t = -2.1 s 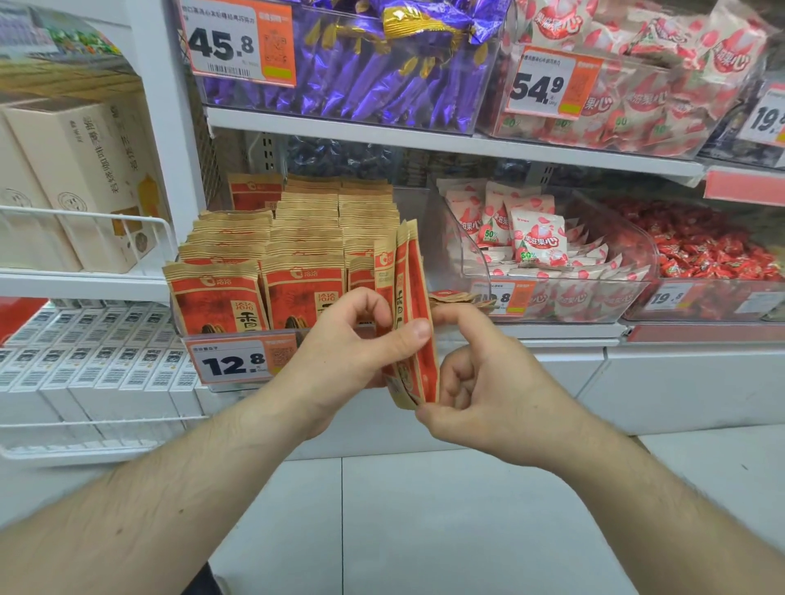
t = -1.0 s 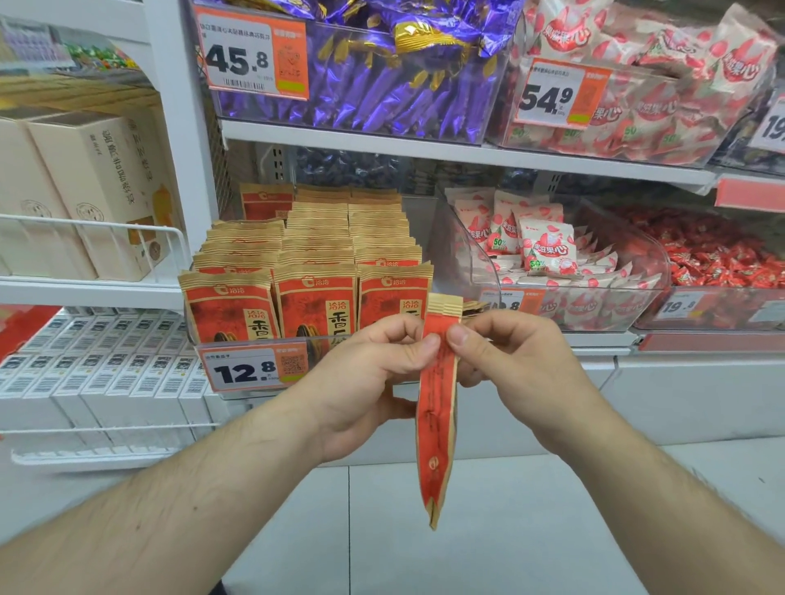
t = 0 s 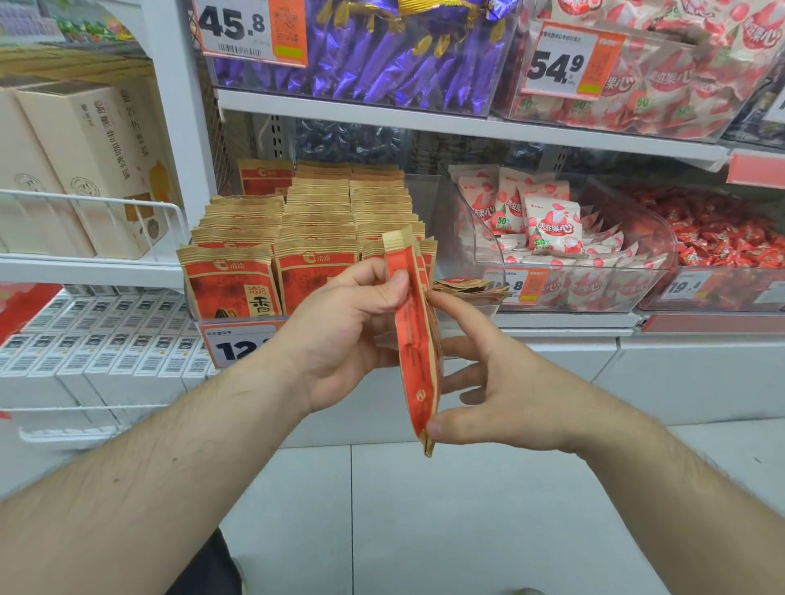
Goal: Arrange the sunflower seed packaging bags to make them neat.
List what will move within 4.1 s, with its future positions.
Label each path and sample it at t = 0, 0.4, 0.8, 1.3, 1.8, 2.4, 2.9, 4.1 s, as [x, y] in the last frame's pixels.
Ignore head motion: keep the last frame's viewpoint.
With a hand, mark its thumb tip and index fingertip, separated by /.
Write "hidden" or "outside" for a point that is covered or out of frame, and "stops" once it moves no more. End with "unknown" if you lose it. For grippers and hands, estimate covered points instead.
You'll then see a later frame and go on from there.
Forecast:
red and gold sunflower seed bags: [416, 337] [412, 335] [417, 327] [423, 301] [481, 305] [479, 306] [454, 309] [454, 284]
left hand: [416, 278]/[422, 264] [414, 275]/[422, 263] [407, 268]/[417, 269] [393, 291]/[376, 292] [407, 314]/[419, 318] [416, 305]/[417, 310] [420, 295]/[410, 265] [452, 339]/[443, 313]
right hand: [419, 437]/[412, 285] [431, 423]/[413, 283] [420, 419]/[420, 268] [416, 378]/[459, 241] [439, 328]/[476, 276] [536, 288]/[483, 277] [479, 305]/[477, 300] [478, 275]/[520, 220]

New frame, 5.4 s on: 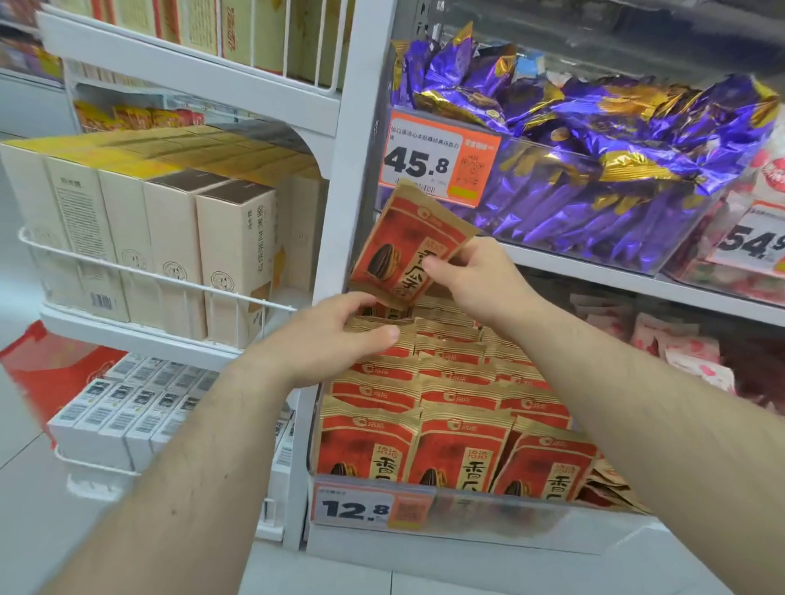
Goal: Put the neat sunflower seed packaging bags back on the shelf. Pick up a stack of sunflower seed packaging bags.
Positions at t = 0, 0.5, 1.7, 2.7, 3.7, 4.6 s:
red and gold sunflower seed bags: [411, 248] [381, 295] stops
red and gold sunflower seed bags: hidden hidden hidden [648, 520] [648, 563] [665, 575]
left hand: [412, 329]/[391, 306] [406, 338]/[387, 326] [401, 339]/[383, 319] [654, 533]/[622, 488] [628, 574]/[625, 546] [604, 538]/[574, 518]
right hand: [424, 262]/[409, 259] [382, 284]/[387, 260] [384, 285]/[397, 302] [734, 402]/[729, 435] [706, 542]/[674, 546] outside/[673, 559]

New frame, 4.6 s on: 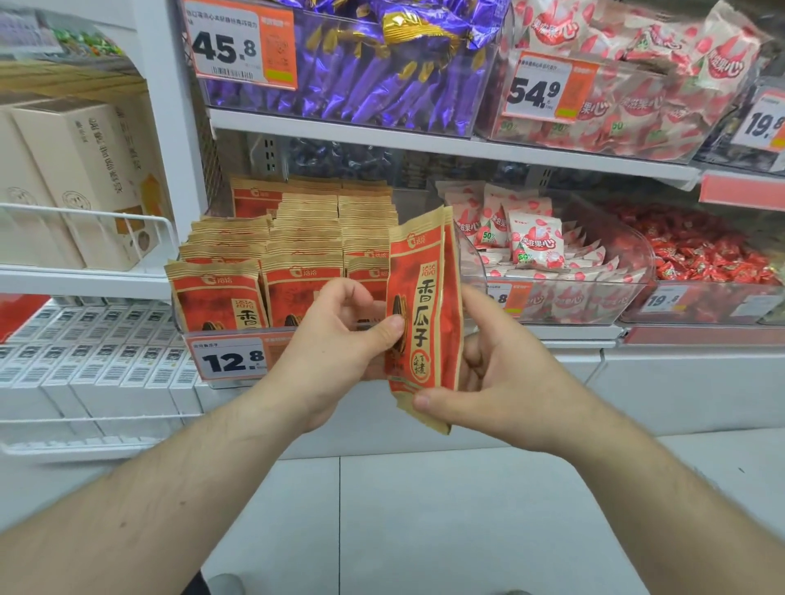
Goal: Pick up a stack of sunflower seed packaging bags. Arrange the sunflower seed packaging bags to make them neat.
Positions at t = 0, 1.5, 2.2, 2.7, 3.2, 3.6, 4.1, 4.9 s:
red and gold sunflower seed bags: [424, 319] [432, 380] [409, 349] [406, 344] [411, 316] [417, 347] [414, 361] [398, 321]
left hand: [399, 317]/[375, 307] [441, 349]/[436, 354] [412, 320]/[424, 314] [409, 310]/[424, 297] [404, 305]/[398, 303] [397, 346]/[379, 337] [392, 347]/[377, 341] [367, 308]/[359, 310]
right hand: [412, 402]/[410, 295] [444, 349]/[421, 313] [415, 448]/[398, 298] [423, 428]/[402, 294] [399, 417]/[426, 271] [454, 306]/[446, 303] [458, 308]/[446, 323] [429, 346]/[421, 338]

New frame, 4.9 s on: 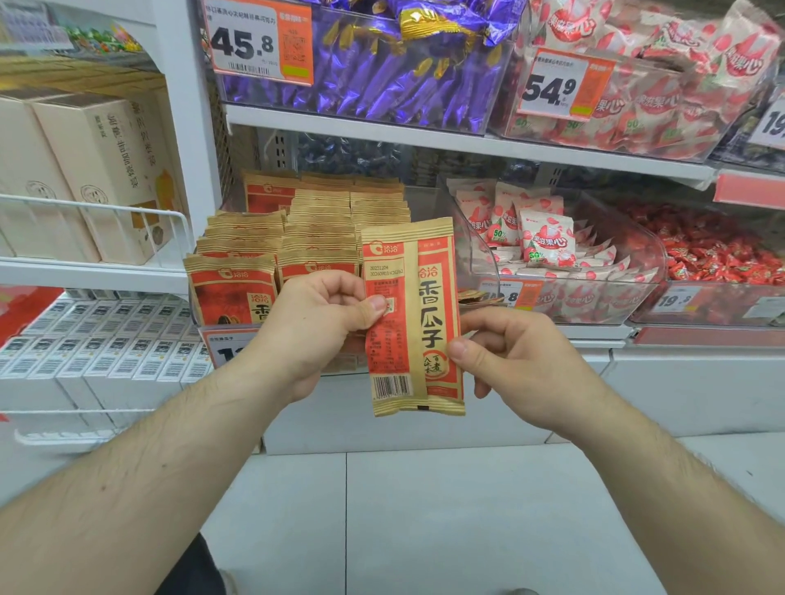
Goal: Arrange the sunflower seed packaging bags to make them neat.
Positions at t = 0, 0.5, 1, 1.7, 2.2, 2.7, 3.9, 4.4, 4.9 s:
red and gold sunflower seed bags: [413, 317] [410, 312] [411, 339] [433, 376] [423, 371] [402, 335] [452, 309] stops
left hand: [382, 303]/[374, 305] [386, 301]/[383, 283] [424, 315]/[392, 312] [446, 344]/[432, 339] [437, 332]/[418, 334] [397, 295]/[399, 294] [401, 316]/[405, 322] stops
right hand: [445, 341]/[437, 333] [411, 410]/[404, 293] [394, 415]/[397, 311] [444, 315]/[428, 340] [428, 351]/[420, 332] [423, 426]/[400, 297] [441, 335]/[479, 263] [476, 306]/[467, 280] [504, 294]/[462, 285]

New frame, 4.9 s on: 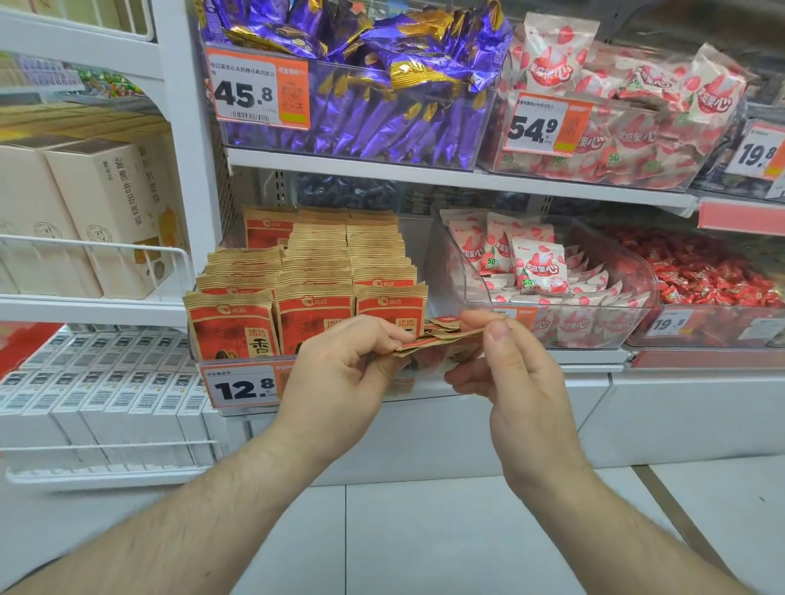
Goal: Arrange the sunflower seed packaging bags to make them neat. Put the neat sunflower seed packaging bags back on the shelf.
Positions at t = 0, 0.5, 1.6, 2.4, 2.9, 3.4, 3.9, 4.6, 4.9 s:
red and gold sunflower seed bags: [444, 345] [436, 361] [396, 316] [410, 198] [273, 179] [255, 227] [262, 233] stops
red and gold sunflower seed bags: hidden hidden hidden hidden hidden hidden hidden [255, 235] [269, 158]
left hand: [399, 349]/[400, 355] [422, 392]/[415, 359] [386, 325]/[402, 322] [251, 243]/[238, 220] [227, 237]/[235, 231] [240, 235]/[253, 247] [253, 256]/[252, 261] [232, 233]/[247, 254] [225, 229]/[247, 250]
right hand: [492, 330]/[452, 320] [472, 333]/[461, 337] [428, 370]/[441, 322] [420, 224]/[414, 205] [288, 186]/[288, 177] [268, 227]/[266, 215] [279, 226]/[276, 230] [272, 214]/[264, 220] [322, 131]/[309, 131]

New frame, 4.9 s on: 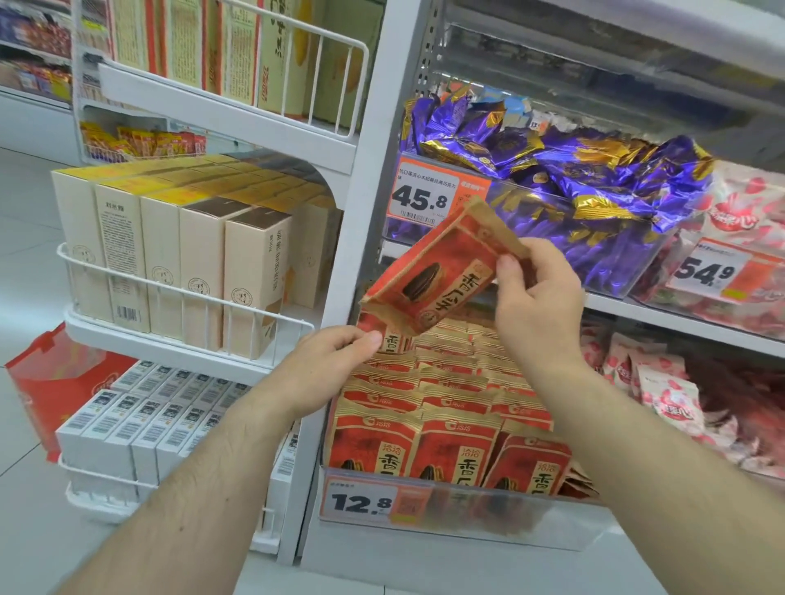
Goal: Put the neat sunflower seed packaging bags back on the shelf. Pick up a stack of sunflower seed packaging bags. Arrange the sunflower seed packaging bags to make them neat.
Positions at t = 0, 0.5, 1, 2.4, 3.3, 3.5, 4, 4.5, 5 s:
red and gold sunflower seed bags: [442, 267] [538, 406] [609, 539] [587, 503] [592, 507] [589, 520] [615, 580] outside outside
left hand: [380, 328]/[390, 349] [502, 351]/[489, 331] [588, 544]/[592, 520] [561, 499]/[564, 485] [552, 500]/[568, 473] [568, 486]/[560, 506] [638, 594]/[582, 559] outside [626, 571]/[616, 571]
right hand: [503, 253]/[494, 253] [602, 322]/[597, 344] [668, 445]/[646, 465] [634, 533]/[624, 520] outside/[586, 485] outside/[588, 483] [661, 590]/[600, 523] [667, 581]/[608, 557] [628, 556]/[585, 560]

